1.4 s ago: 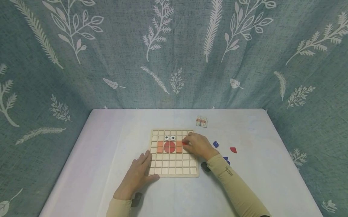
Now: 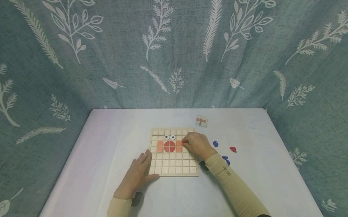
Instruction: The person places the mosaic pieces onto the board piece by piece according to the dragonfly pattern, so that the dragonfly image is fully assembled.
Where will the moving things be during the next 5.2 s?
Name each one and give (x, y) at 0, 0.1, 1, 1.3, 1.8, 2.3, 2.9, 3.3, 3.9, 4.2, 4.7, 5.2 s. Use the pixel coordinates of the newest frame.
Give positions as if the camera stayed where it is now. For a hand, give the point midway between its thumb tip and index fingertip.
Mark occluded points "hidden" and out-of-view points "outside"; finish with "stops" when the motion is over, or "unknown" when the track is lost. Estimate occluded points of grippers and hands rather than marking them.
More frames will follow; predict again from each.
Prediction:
red quarter-circle tile: hidden hidden hidden hidden (213, 152) (213, 153) (211, 153) (208, 155) (205, 154) (199, 151) (187, 149) (185, 148)
right hand: (178, 143) (178, 143) (178, 143) (178, 144) (178, 144) (199, 143) (206, 153) (204, 154) (200, 154) (193, 151) (182, 148) (180, 148)

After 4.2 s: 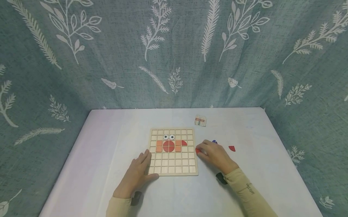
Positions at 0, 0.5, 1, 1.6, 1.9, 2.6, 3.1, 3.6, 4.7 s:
red quarter-circle tile: (198, 151) (186, 148) stops
red quarter-circle tile: (232, 148) (232, 148) (232, 148) (232, 148) (232, 148) (231, 148) (232, 148) (229, 151) (213, 145)
right hand: (192, 151) (181, 148) (179, 148) (178, 148) (179, 149) (226, 145) (228, 147) (225, 151) (209, 146)

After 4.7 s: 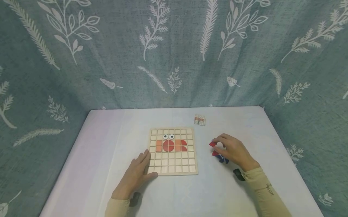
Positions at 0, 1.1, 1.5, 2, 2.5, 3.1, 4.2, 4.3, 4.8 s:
red quarter-circle tile: (213, 144) (163, 143) (158, 140) (154, 143) stops
right hand: (208, 146) (159, 143) (153, 141) (149, 142) (149, 144) (149, 143) (168, 140) (175, 141) (207, 148)

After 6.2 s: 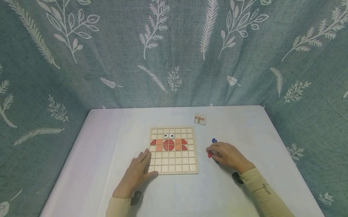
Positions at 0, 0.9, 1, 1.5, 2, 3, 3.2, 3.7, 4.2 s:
red quarter-circle tile: (210, 155) (182, 141) (177, 140) (155, 146) (152, 149) stops
right hand: (204, 154) (178, 141) (173, 141) (151, 147) (148, 149) (148, 149) (149, 148) (154, 148) (177, 138)

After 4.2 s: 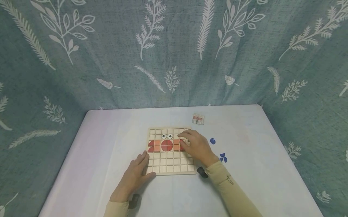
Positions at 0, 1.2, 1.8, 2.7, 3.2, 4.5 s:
small blue half-circle tile: (212, 142) (212, 142) (212, 142) (201, 142) (188, 146) (167, 150)
right hand: (175, 138) (207, 139) (206, 142) (197, 142) (184, 146) (163, 150)

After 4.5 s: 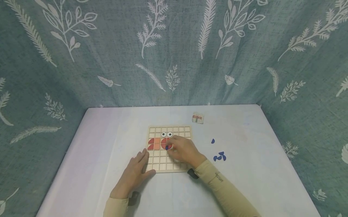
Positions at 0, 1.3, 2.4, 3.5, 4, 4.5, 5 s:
small blue half-circle tile: (213, 141) (213, 141) (213, 141) (213, 141) (213, 141) (210, 142) (196, 142)
right hand: (163, 148) (160, 151) (173, 144) (209, 139) (207, 141) (203, 143) (191, 143)

